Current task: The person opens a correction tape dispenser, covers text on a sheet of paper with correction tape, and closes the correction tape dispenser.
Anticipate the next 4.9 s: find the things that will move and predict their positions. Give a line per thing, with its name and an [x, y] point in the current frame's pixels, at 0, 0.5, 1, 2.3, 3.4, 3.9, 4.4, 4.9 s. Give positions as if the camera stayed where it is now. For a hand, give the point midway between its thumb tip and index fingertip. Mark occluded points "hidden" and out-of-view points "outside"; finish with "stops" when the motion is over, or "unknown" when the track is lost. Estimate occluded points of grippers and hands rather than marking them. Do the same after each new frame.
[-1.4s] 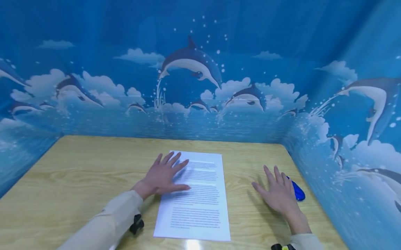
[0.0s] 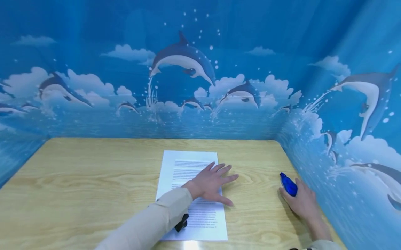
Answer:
blue correction tape dispenser: [289, 185] [290, 185] [294, 181] [247, 166] [213, 170] [215, 176] [211, 178] [208, 180]
right hand: [289, 184] [290, 186] [294, 183] [248, 165] [215, 170] [220, 172] [215, 173] [210, 176]

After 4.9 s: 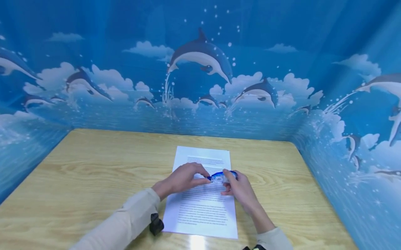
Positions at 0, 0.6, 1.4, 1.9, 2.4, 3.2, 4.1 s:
blue correction tape dispenser: [222, 177] [221, 178] [222, 177] [226, 175] [226, 176] [200, 184] [195, 186]
left hand: [211, 180] [211, 186] [207, 181] [181, 188] [179, 193] unknown
right hand: [223, 174] [221, 174] [224, 174] [227, 173] [228, 172] [195, 181] [189, 185]

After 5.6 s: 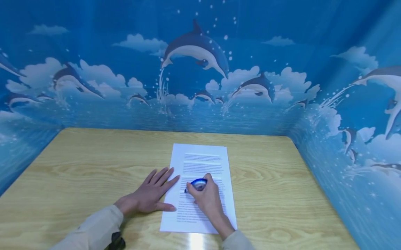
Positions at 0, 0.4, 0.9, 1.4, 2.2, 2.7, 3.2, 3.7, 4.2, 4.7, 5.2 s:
blue correction tape dispenser: [198, 185] [201, 185] [205, 185] [208, 185] [217, 186] [222, 186] [228, 186] [233, 187] [239, 187] stops
right hand: [192, 185] [195, 185] [199, 185] [202, 186] [211, 187] [216, 187] [222, 187] [228, 187] [233, 188] stops

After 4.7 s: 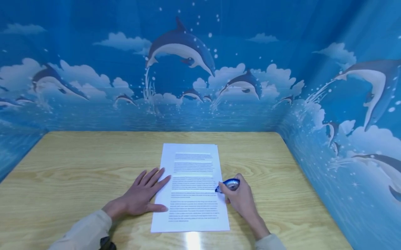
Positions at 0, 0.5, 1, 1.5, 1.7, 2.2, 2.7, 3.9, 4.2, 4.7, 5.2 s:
blue correction tape dispenser: [230, 184] [231, 184] [231, 185] [235, 181] [232, 177] [224, 166] [219, 165] [215, 164] [216, 165] [219, 166] [219, 167]
right hand: [224, 185] [224, 185] [225, 185] [233, 177] [232, 171] [225, 161] [219, 161] [218, 159] [218, 161] stops

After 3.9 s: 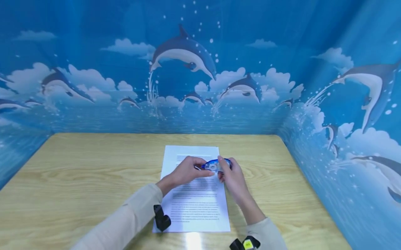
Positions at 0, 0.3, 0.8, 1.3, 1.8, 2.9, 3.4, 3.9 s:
blue correction tape dispenser: [216, 165] [217, 166] [220, 167] [220, 168] [217, 173] [241, 161] [272, 164] [297, 175]
left hand: [213, 172] [212, 175] [208, 175] [207, 171] [206, 172] [201, 167] [214, 167] [231, 173]
right hand: [219, 160] [219, 162] [222, 162] [221, 164] [217, 168] [238, 161] [269, 164] [293, 174]

